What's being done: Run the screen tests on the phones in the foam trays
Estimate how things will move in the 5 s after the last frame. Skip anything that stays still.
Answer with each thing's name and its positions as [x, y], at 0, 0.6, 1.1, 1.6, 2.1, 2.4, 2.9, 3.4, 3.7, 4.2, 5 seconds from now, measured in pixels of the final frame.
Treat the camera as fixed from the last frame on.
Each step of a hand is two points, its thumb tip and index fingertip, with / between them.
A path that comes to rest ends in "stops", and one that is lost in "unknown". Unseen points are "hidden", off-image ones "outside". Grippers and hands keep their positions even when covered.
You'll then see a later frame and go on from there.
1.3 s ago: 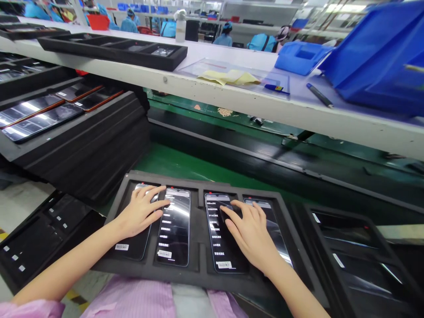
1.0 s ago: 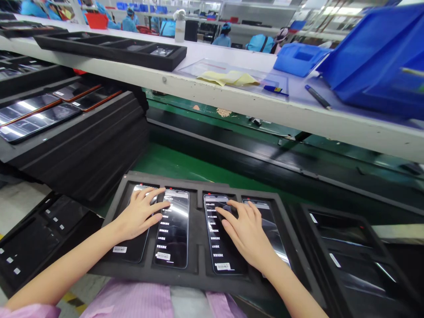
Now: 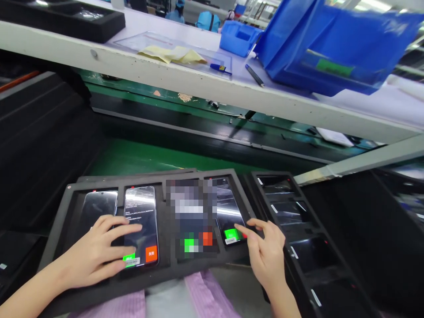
left hand: [122, 254]/[135, 253] [120, 260]/[134, 250] [123, 225]/[132, 213] [118, 227]/[132, 216] [123, 267]/[133, 263] [120, 265]/[134, 259] [112, 227]/[127, 221] [118, 229]/[128, 221] [114, 229]/[126, 221] [119, 259]/[133, 256] [119, 264]/[133, 257]
right hand: [251, 236]/[235, 228] [203, 258]/[191, 249] [190, 215]/[184, 204] [221, 205]/[217, 198] [236, 232]/[236, 219] [223, 237]/[221, 223] [196, 231]/[191, 221] [193, 219]/[188, 210] [221, 212]/[214, 204] [252, 229]/[236, 218] [234, 215]/[221, 207]

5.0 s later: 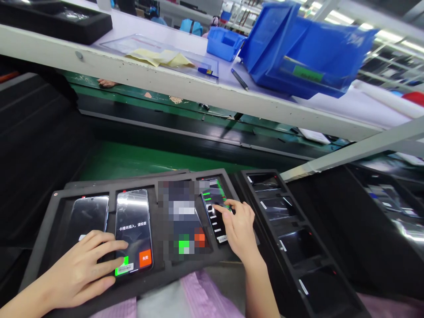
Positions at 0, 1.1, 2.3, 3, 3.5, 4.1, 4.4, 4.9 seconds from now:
left hand: [111, 271]/[125, 264] [108, 281]/[127, 270] [105, 265]/[121, 254] [111, 258]/[121, 254] [104, 259]/[120, 250] [120, 251]/[139, 234] [129, 231]/[153, 203] [130, 237]/[135, 224]
right hand: [225, 214]/[213, 207] [230, 247]/[211, 240] [198, 235]/[185, 228] [198, 234]/[185, 229] [226, 227]/[212, 222] [212, 224]/[216, 207] [193, 222]/[210, 199] [192, 219]/[211, 197]

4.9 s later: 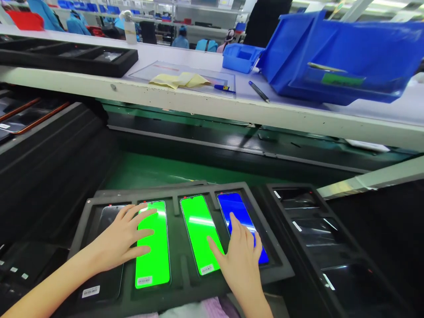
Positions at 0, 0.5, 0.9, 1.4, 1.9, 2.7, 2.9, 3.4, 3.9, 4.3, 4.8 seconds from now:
left hand: [149, 249]/[153, 236] [148, 246]/[151, 239] [147, 246]/[154, 234] [144, 248]/[155, 237] [139, 248]/[152, 243] [135, 243]/[148, 240] [135, 242]/[148, 240] [134, 242]/[148, 241] [131, 275]/[149, 279] [131, 277]/[148, 279] [124, 243]/[138, 244]
right hand: [211, 236]/[231, 213] [209, 236]/[223, 216] [209, 236]/[218, 217] [209, 242]/[212, 222] [211, 254]/[205, 249] [214, 255]/[208, 261] [214, 256]/[209, 261] [214, 254]/[205, 263] [271, 269]/[252, 250] [251, 276]/[235, 260] [219, 262]/[206, 253]

